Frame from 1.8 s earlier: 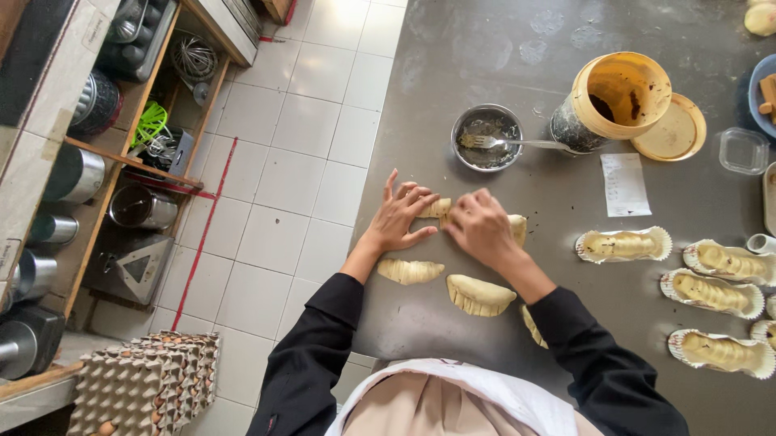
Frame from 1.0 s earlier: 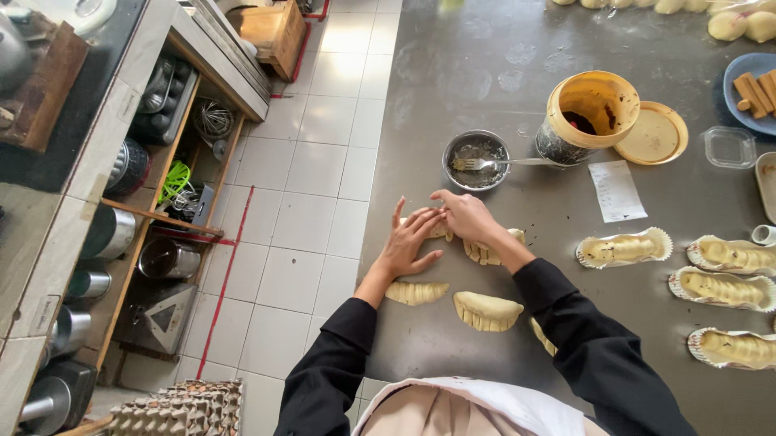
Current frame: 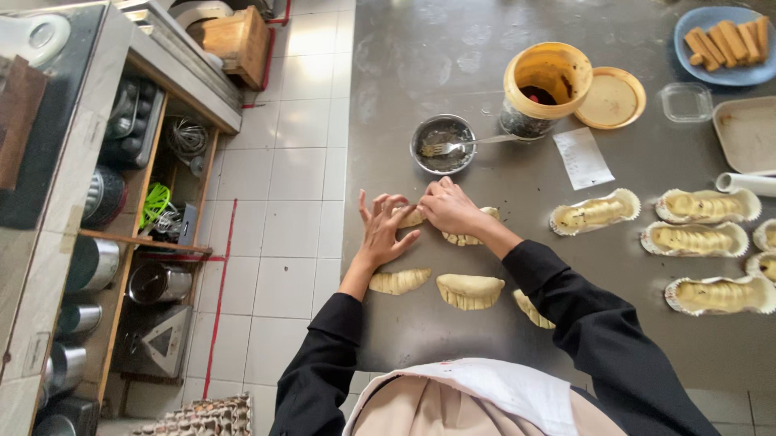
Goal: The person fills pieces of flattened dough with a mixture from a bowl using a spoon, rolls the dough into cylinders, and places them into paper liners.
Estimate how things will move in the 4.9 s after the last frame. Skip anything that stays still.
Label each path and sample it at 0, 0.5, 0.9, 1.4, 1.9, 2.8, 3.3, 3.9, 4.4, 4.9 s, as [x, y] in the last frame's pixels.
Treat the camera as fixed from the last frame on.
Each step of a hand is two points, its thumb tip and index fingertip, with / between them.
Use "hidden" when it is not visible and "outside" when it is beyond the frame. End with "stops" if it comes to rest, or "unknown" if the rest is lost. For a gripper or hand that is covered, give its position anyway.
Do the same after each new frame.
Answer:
left hand: [420, 234]/[412, 206] [436, 214]/[426, 191] [441, 226]/[451, 208] [445, 205]/[440, 193] [447, 207]/[449, 188] [458, 207]/[459, 191] [465, 205]/[460, 193] [468, 210]/[468, 194] [464, 212]/[463, 209] [468, 217]/[463, 204]
right hand: [421, 209]/[421, 204] [446, 241]/[448, 236] [453, 204]/[451, 193] [445, 246]/[448, 239] [448, 207]/[450, 191] [460, 208]/[461, 197] [467, 247]/[468, 244] [470, 192]/[462, 186] [482, 249]/[484, 245] [476, 209]/[475, 199]

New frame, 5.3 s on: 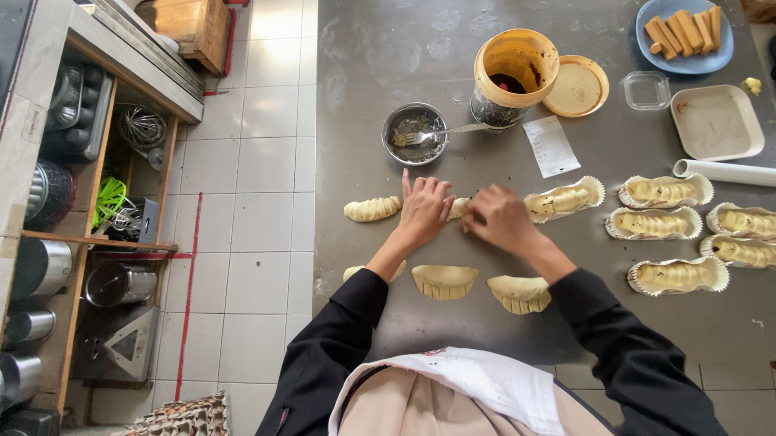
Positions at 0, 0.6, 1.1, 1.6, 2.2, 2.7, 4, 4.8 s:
fringed dough roll: [446, 210] [445, 208] [445, 214] [441, 218] [442, 233] [438, 216] [433, 208] [426, 198]
left hand: [451, 198]/[447, 187] [442, 200]/[443, 196] [437, 217]/[441, 196] [437, 230]/[440, 201] [430, 250]/[440, 220] [427, 213]/[424, 200] [423, 221]/[423, 168] [402, 226]/[402, 214]
right hand: [466, 220]/[475, 209] [452, 193]/[451, 188] [452, 209]/[446, 200] [452, 221]/[446, 199] [454, 243]/[449, 216] [456, 214]/[460, 205] [439, 234]/[441, 185] [440, 221]/[434, 190]

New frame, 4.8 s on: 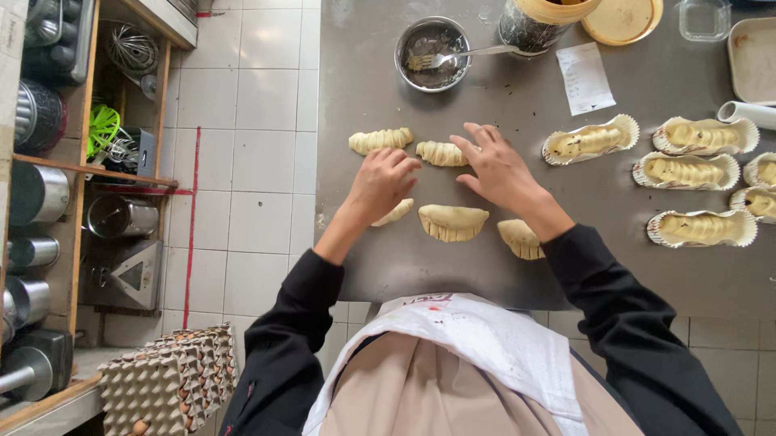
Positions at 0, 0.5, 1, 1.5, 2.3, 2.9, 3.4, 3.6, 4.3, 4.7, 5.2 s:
left hand: [417, 184]/[417, 171] [416, 199]/[409, 199] [427, 221]/[434, 208] [429, 208]/[430, 203] [432, 204]/[438, 194] [445, 225]/[453, 206] [442, 211]/[445, 202] [447, 221]/[451, 202] [455, 211]/[459, 188] [464, 221]/[470, 194] [464, 207]/[468, 193]
right hand: [459, 180]/[455, 145] [422, 234]/[427, 229] [437, 201]/[439, 189] [430, 230]/[433, 225] [434, 239]/[437, 236] [456, 189]/[453, 188] [448, 221]/[454, 219] [449, 201]/[453, 191] [459, 222]/[463, 219] [469, 203]/[460, 188] [464, 238]/[465, 232]

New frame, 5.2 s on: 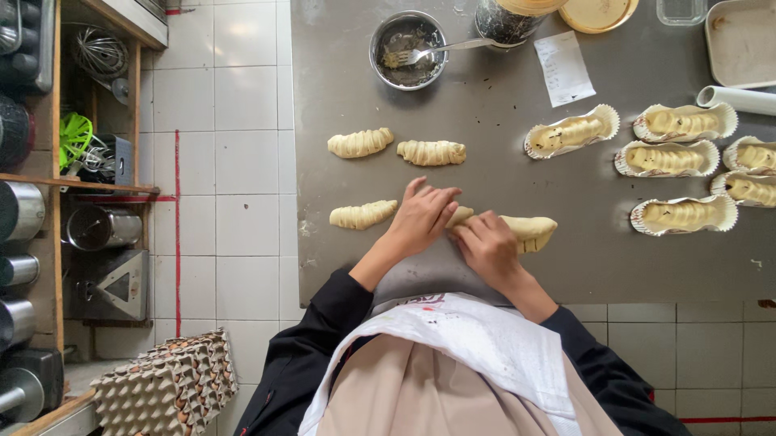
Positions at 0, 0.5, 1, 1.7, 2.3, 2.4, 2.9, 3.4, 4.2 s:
fringed dough roll: [443, 218] [440, 221] [439, 218] [430, 213] [426, 208] [431, 207] [416, 207] [425, 213] [425, 213]
fringed dough roll: [524, 231] [524, 231] [524, 231] [513, 230] [503, 223] [508, 218] [499, 218] [502, 229] [509, 228]
left hand: [454, 204]/[457, 189] [460, 224]/[464, 195] [458, 215]/[463, 189] [465, 200]/[455, 200] [463, 204]/[458, 204] [460, 206]/[457, 207] [458, 209]/[456, 206] [489, 226]/[490, 214] [501, 228]/[505, 204]
right hand: [456, 236]/[456, 230] [482, 209]/[481, 202] [476, 220]/[476, 216] [488, 249]/[492, 242] [482, 237]/[486, 230] [487, 233]/[492, 229] [475, 230]/[481, 227] [500, 201]/[496, 198] [514, 190]/[508, 185]

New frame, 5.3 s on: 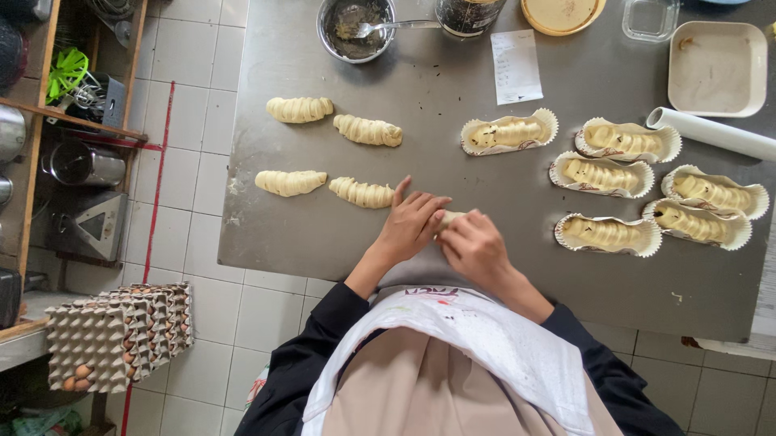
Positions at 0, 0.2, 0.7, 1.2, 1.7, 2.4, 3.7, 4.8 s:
fringed dough roll: [447, 220] [446, 220] [450, 224] [442, 225] [454, 226] [466, 227] stops
dough roll in paper liner: [607, 234] [607, 234] [607, 234] [607, 234] [607, 234] [607, 234] [604, 253] [593, 252]
left hand: [440, 210]/[444, 196] [437, 210]/[442, 190] [455, 215]/[455, 197] [458, 229]/[463, 210] [458, 222]/[459, 212] [472, 224]/[477, 194] [548, 242]/[589, 221] [561, 215]/[566, 216]
right hand: [443, 243]/[442, 239] [458, 201]/[459, 198] [449, 246]/[451, 243] [482, 210]/[478, 207] [475, 215]/[478, 211] [647, 225]/[653, 215] [615, 280]/[618, 249] [617, 263]/[615, 249]

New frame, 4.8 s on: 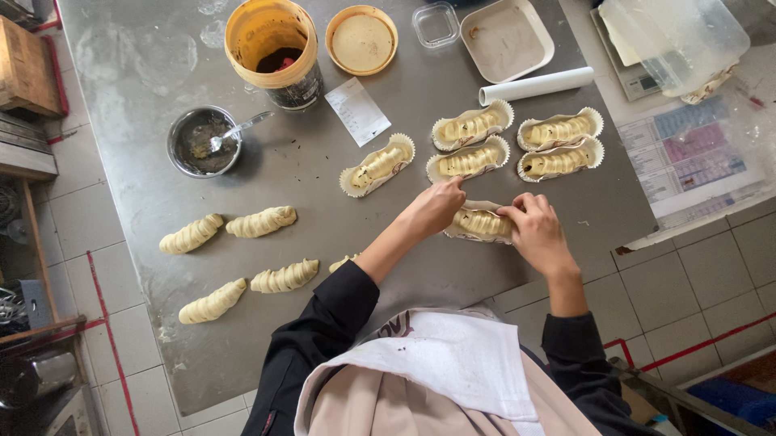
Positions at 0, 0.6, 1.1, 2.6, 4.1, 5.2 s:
fringed dough roll: [353, 264] [353, 264] [353, 264] [477, 246] [465, 236] [468, 219]
dough roll in paper liner: [486, 223] [494, 221] [580, 208] [576, 196] stops
white fluted paper liner: hidden [488, 244] [480, 234] [476, 250] [466, 240] [467, 215]
stack of white paper liners: hidden hidden [480, 242] [473, 256] [465, 248] [445, 246]
left hand: [450, 205]/[454, 204] [458, 199]/[461, 194] [461, 253]/[457, 239] [455, 228]/[457, 216] [443, 240]/[443, 224] [421, 204]/[420, 201]
right hand: [509, 222]/[501, 212] [524, 187]/[521, 191] [614, 193]/[607, 196] [485, 257]/[489, 239] [476, 246]/[478, 229] [494, 196]/[486, 199]

